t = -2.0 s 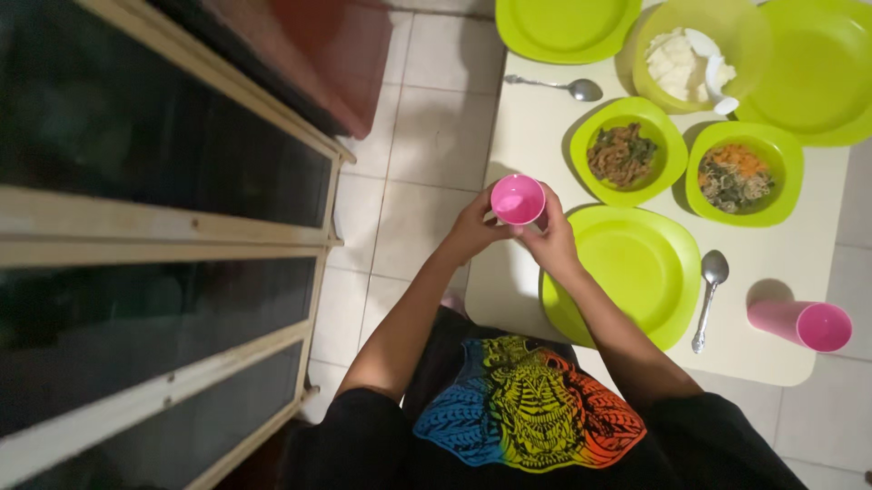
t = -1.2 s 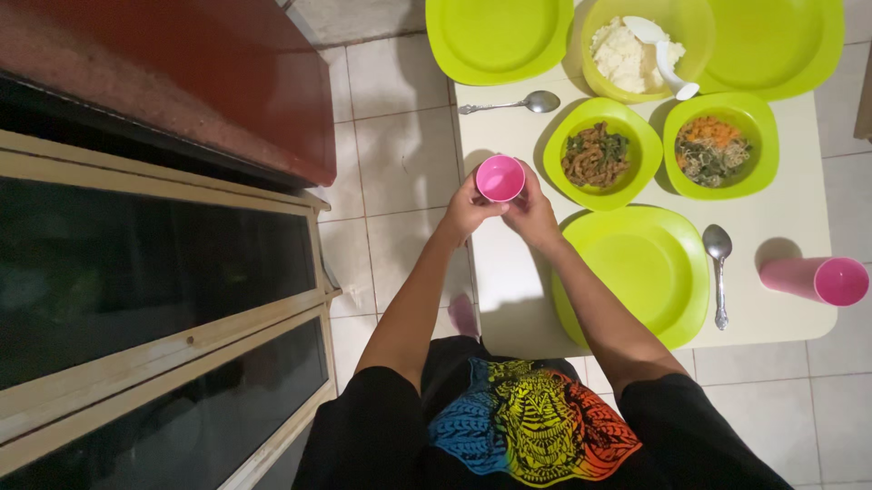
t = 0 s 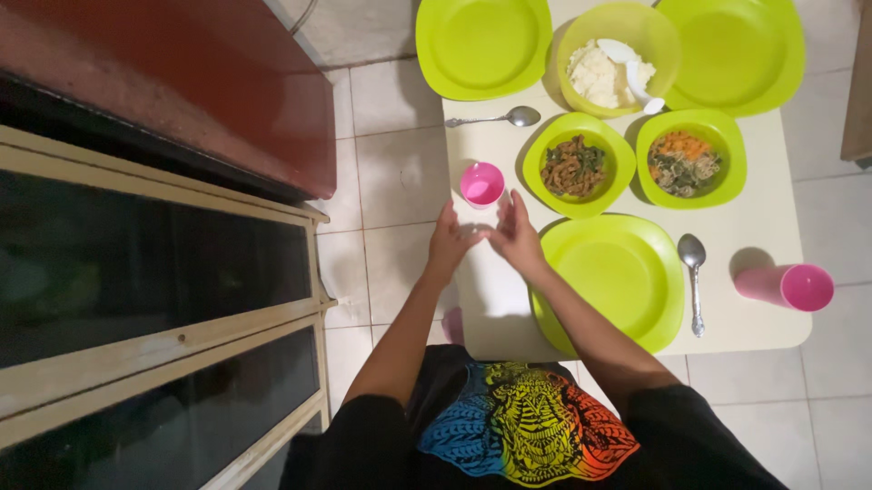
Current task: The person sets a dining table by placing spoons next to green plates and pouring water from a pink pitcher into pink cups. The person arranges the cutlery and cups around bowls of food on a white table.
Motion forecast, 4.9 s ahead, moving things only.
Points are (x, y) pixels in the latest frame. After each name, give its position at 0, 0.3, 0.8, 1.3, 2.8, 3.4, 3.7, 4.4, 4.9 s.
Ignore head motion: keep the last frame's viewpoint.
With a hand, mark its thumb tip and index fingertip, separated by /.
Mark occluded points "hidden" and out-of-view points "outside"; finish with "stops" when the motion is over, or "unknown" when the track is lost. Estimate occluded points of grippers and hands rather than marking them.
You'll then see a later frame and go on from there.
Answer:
left hand: (483, 234)/(453, 200) (479, 298)/(470, 284) (542, 342)/(535, 326) (651, 408)/(644, 387) outside outside outside outside outside
right hand: (485, 233)/(516, 191) (508, 291)/(509, 273) (574, 358)/(570, 345) (731, 417)/(728, 402) outside outside outside outside outside

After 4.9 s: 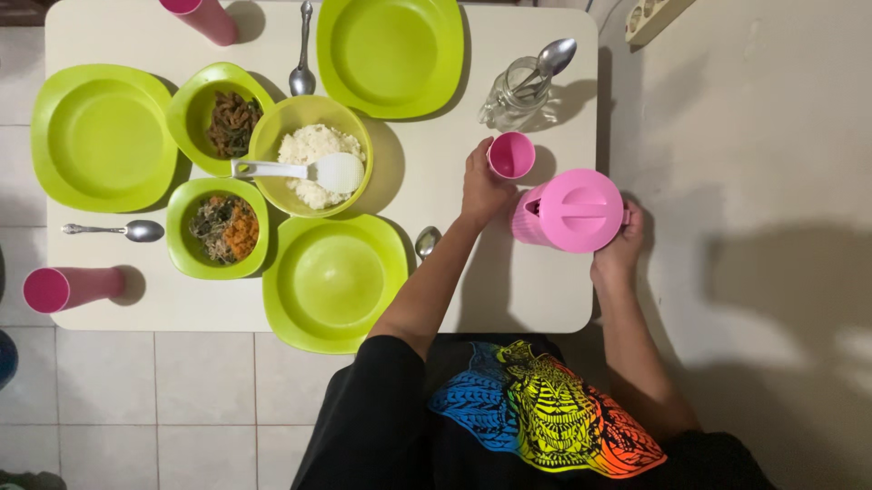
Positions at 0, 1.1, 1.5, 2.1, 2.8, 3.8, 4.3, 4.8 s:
pink plastic cup: (508, 158) (472, 263) stops
pink lidded pitcher: (568, 212) (558, 255) (549, 262) stops
left hand: (510, 186)/(489, 137) (484, 284)/(459, 241) (448, 291)/(444, 282) (512, 292)/(524, 303) stops
right hand: (606, 209)/(618, 198) (614, 236)/(606, 253) (596, 246)/(603, 266) (585, 250)/(599, 275) (579, 250)/(595, 279) (575, 248)/(594, 279) stops

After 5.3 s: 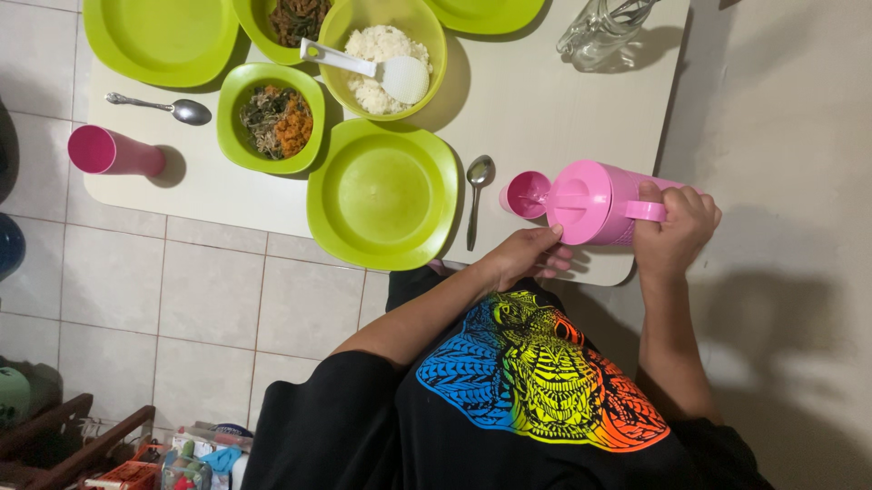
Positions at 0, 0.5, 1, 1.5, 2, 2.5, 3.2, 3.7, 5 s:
pink plastic cup: (526, 195) (526, 195) (526, 195) (526, 195) (526, 195) (526, 195) (529, 196) (532, 220) (532, 220)
pink lidded pitcher: (604, 204) (604, 204) (603, 205) (613, 203) (667, 159) (682, 89) (696, 60) stops
left hand: (557, 226)/(568, 243) (557, 226)/(568, 244) (556, 225)/(566, 244) (564, 228)/(570, 243) (566, 155)/(570, 151) (518, 138)/(521, 130) (486, 231)/(494, 213) (485, 243)/(496, 222) (524, 145)/(524, 125)
right hand: (642, 184)/(656, 215) (641, 185)/(655, 215) (641, 184)/(652, 215) (664, 187)/(664, 209) (722, 173)/(692, 170) (713, 111)/(704, 105) (504, 222)/(538, 175) (507, 239)/(537, 200) (583, 128)/(614, 125)

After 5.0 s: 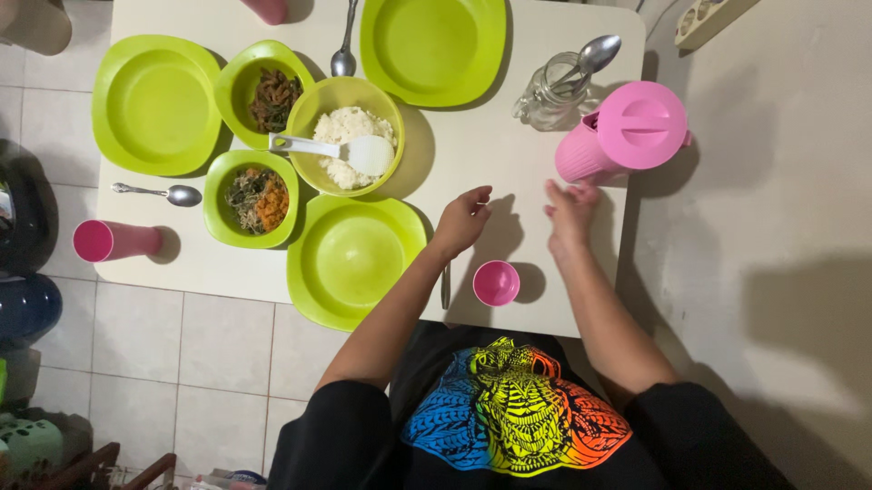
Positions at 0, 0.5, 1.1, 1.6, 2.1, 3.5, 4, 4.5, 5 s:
pink plastic cup: (496, 283) (496, 283) (496, 283) (496, 283) (496, 283) (496, 283) (495, 282) (500, 253) (503, 253)
glass jar with cutlery: (555, 93) (555, 93) (573, 78) (588, 70) stops
left hand: (487, 208)/(488, 188) (472, 214)/(469, 196) (466, 222)/(464, 205) (454, 230)/(453, 214) (451, 231)/(448, 215) (452, 290)/(449, 273) (456, 295)/(457, 277) (458, 295)/(456, 276) (441, 296)/(443, 284)
right hand: (549, 184)/(581, 178) (498, 128)/(522, 97) (530, 84)/(531, 92) (575, 86)/(577, 94) (532, 121)/(567, 105) (576, 207)/(625, 174) (486, 300)/(502, 253) (487, 273)/(508, 235) (512, 281)/(524, 257)

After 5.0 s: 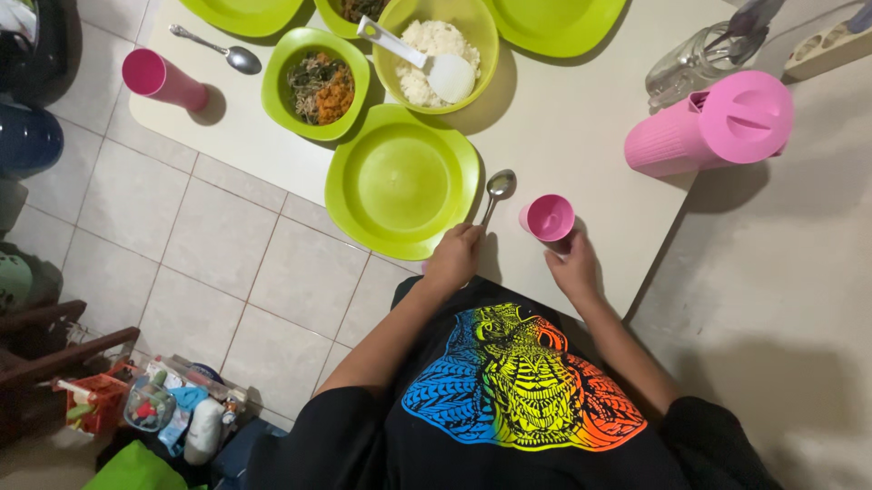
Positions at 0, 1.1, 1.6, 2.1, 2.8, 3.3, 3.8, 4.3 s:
translucent green rice bowl with scoop: (435, 49) (435, 49) (435, 49) (435, 49) (435, 49) (435, 49) (439, 47) (453, 50)
left hand: (476, 241)/(481, 230) (477, 257)/(489, 235) (480, 257)/(495, 235) (482, 246)/(487, 229) (317, 254)/(317, 236) (307, 153)/(299, 140) (313, 129)/(318, 130) (316, 122)/(320, 126)
right hand: (543, 250)/(562, 231) (519, 261)/(517, 253) (533, 258)/(550, 246) (535, 240)/(575, 205) (436, 231)/(447, 228) (459, 121)/(480, 118) (471, 105)/(487, 103) (490, 107)/(506, 104)

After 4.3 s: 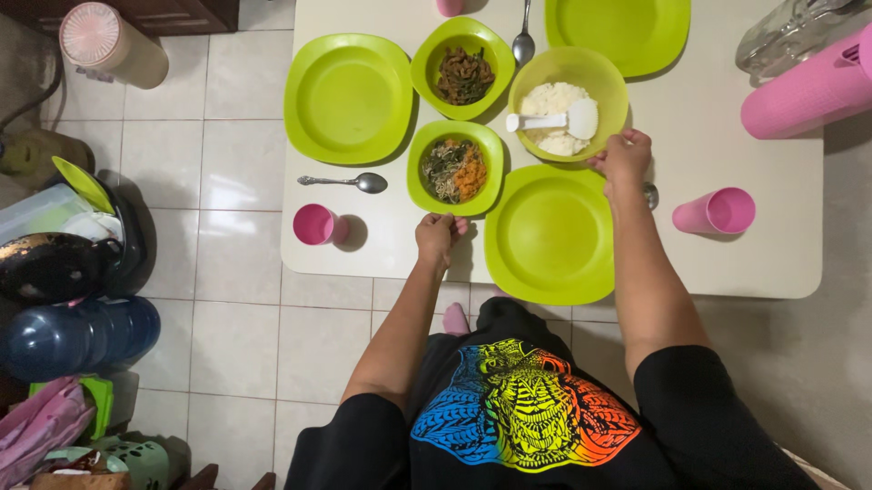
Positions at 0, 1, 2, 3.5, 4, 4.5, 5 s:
left hand: (448, 213)/(451, 215) (486, 259)/(489, 259) (441, 208)/(446, 205) (268, 280)/(271, 273) (290, 233)/(297, 217) (294, 201)/(313, 181) (286, 201)/(311, 186)
right hand: (611, 139)/(623, 131) (620, 262)/(631, 243) (494, 224)/(490, 199) (344, 272)/(365, 241) (312, 235)/(344, 215) (324, 247)/(348, 245) (290, 201)/(301, 180)

